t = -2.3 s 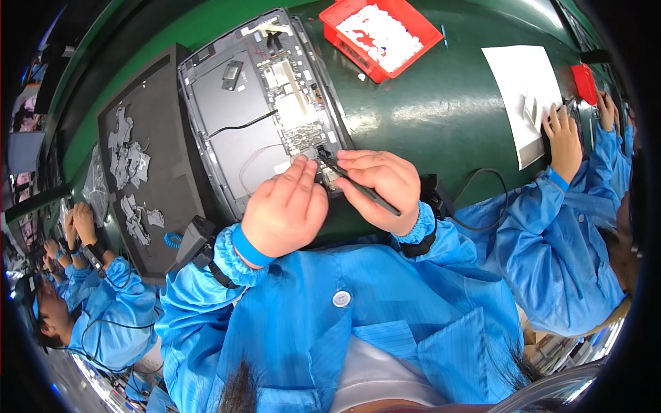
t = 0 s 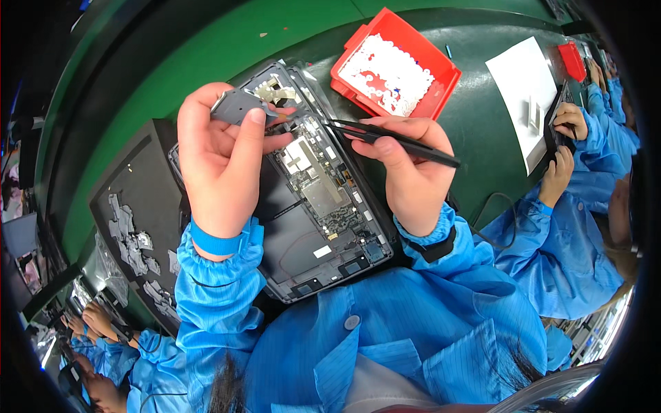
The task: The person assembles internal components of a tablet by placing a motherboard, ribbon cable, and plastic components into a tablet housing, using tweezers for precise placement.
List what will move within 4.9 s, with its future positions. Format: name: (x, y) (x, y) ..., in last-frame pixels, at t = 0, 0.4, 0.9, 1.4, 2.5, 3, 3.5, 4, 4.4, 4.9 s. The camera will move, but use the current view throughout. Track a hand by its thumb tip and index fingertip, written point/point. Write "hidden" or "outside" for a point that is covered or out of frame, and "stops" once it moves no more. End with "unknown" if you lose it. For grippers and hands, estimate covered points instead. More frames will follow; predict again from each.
black tweezers: (398, 141) (403, 137) (407, 138) (403, 135) (387, 141) (379, 145) (377, 155) (371, 166) (366, 174) (362, 177)
gray plastic component with ribbon cable: (242, 107) (228, 109) (240, 121) (244, 116) (255, 92) (255, 102) (247, 106) (247, 108) (253, 111) (256, 113)
left hand: (256, 111)/(240, 84) (248, 113)/(231, 85) (274, 124)/(250, 100) (275, 121)/(252, 93) (282, 99)/(262, 80) (278, 109)/(256, 87) (271, 112)/(250, 93) (271, 114)/(252, 97) (279, 123)/(251, 93) (276, 131)/(247, 88)
right hand: (374, 144)/(387, 122) (401, 131)/(400, 120) (397, 138)/(399, 125) (395, 129)/(394, 125) (354, 138)/(372, 130) (353, 141)/(373, 135) (346, 147)/(370, 145) (338, 162)/(364, 158) (331, 167)/(356, 166) (328, 169)/(351, 164)

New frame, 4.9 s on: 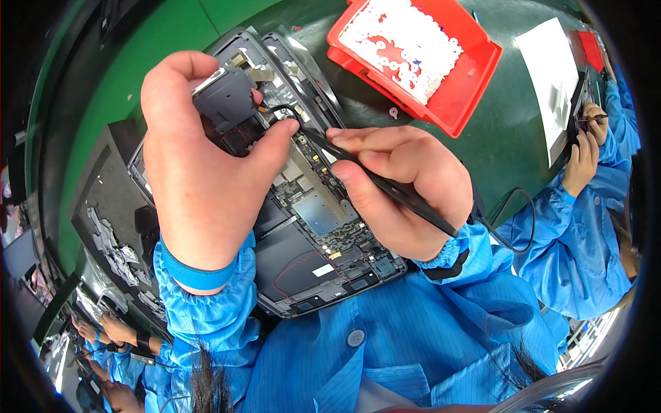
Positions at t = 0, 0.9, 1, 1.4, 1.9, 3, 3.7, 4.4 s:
black tweezers: (380, 182) (381, 225) (391, 218) (449, 204) (421, 179) (412, 175) (391, 206) (395, 203)
gray tablet housing with motherboard: (284, 191) (286, 198) (283, 202) (142, 95) (85, 125) (60, 177) hidden hidden
gray tablet housing with motherboard: hidden outside outside outside outside outside (288, 191) (273, 165)
gray plastic component with ribbon cable: (226, 99) (221, 97) (219, 101) (82, 76) hidden hidden hidden hidden
left hand: (256, 120)/(209, 67) (183, 75)/(173, 89) (182, 65)/(173, 82) (44, 97)/(53, 90) (59, 157)/(60, 161) (81, 54)/(81, 52) (189, 95)/(183, 81) (344, 201)/(346, 195)
right hand: (331, 170)/(365, 165) (376, 247)/(367, 239) (376, 246)/(373, 234) (368, 215)/(433, 194) (365, 194)/(403, 160) (371, 187)/(393, 161) (373, 223)/(376, 210) (365, 199)/(370, 200)

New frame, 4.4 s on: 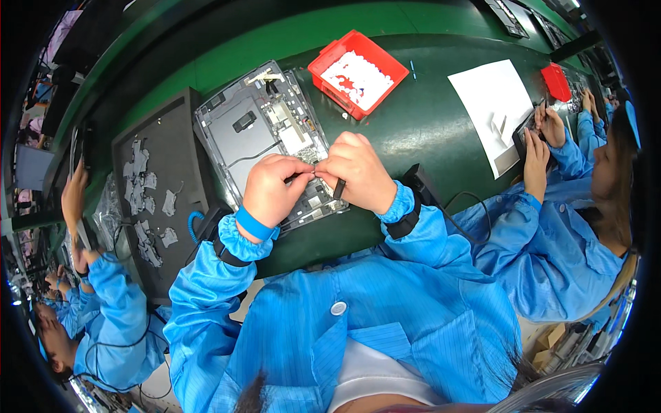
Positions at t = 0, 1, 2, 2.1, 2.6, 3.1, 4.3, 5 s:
black tweezers: (342, 181) (404, 114) (358, 173) (359, 172) (355, 178) (352, 187) (371, 183) (354, 194)
left hand: (306, 175)/(308, 169) (307, 180)/(310, 171) (303, 183)/(304, 176) (303, 184)/(304, 177) (311, 193)/(316, 182) (309, 209)/(319, 191) (318, 210)/(323, 190) (309, 217)/(315, 202)
right hand: (321, 177)/(322, 171) (374, 110)/(378, 104) (336, 184)/(343, 170) (337, 181)/(344, 168) (336, 181)/(347, 173) (335, 186)/(342, 179) (349, 182)/(365, 176) (336, 196)/(349, 190)

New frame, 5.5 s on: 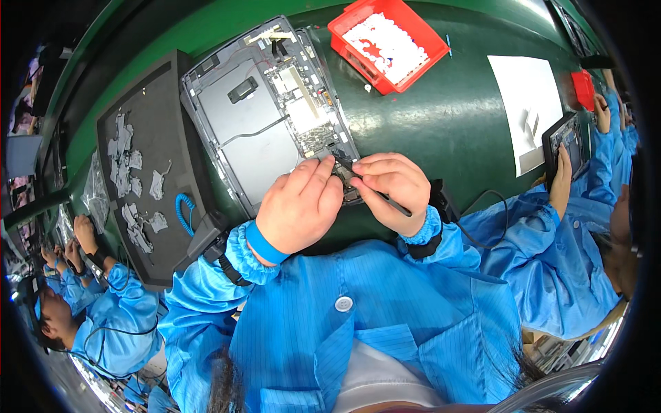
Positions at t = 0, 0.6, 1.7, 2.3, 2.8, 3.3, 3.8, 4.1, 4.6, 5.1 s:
black tweezers: (372, 187) (373, 181) (405, 154) (339, 94) (371, 82) (373, 80) (372, 81) (365, 87) (364, 76) (359, 84)
gray plastic component with ribbon cable: (157, 185) (157, 185) (163, 184) (214, 55) (262, 42) (261, 46) (268, 47) (276, 49) stops
left hand: (322, 196)/(331, 182) (323, 199)/(328, 185) (170, 191)/(157, 177) (222, 59)/(216, 41) (268, 44)/(273, 36) (268, 47)/(273, 36) (276, 48)/(280, 38) (283, 50)/(280, 38) unknown
right hand: (354, 182)/(367, 180) (354, 182)/(370, 177) (385, 155)/(397, 143) (314, 93)/(333, 84) (347, 85)/(367, 74) (354, 77)/(372, 76) (351, 75)/(364, 75) (333, 83)/(352, 80) (334, 73)/(349, 75) (327, 82)/(347, 77)

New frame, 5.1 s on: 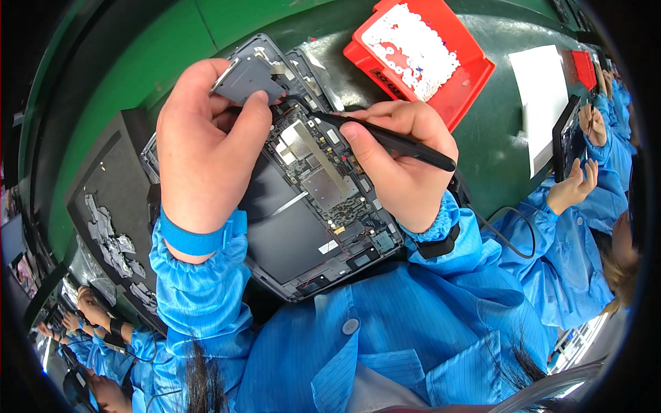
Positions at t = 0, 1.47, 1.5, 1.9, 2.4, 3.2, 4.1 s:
black tweezers: (387, 138) (367, 176) (367, 176) (364, 165) (368, 142) (448, 174) (427, 183)
gray tablet housing with motherboard: (293, 184) (293, 184) (293, 184) (293, 184) (281, 179) (132, 74) (68, 136)
gray plastic component with ribbon cable: (248, 82) (249, 88) (249, 87) (254, 77) (241, 81) (107, 39) hidden
left hand: (259, 94)/(245, 70) (290, 117)/(238, 64) (290, 118)/(238, 64) (280, 107)/(239, 50) (188, 100)/(177, 104) (56, 124)/(65, 116) outside/(137, 16)
right hand: (341, 135)/(370, 126) (331, 159)/(361, 158) (331, 159)/(360, 159) (329, 150)/(358, 153) (337, 139)/(358, 139) (432, 164)/(452, 165) (400, 173)/(429, 169)

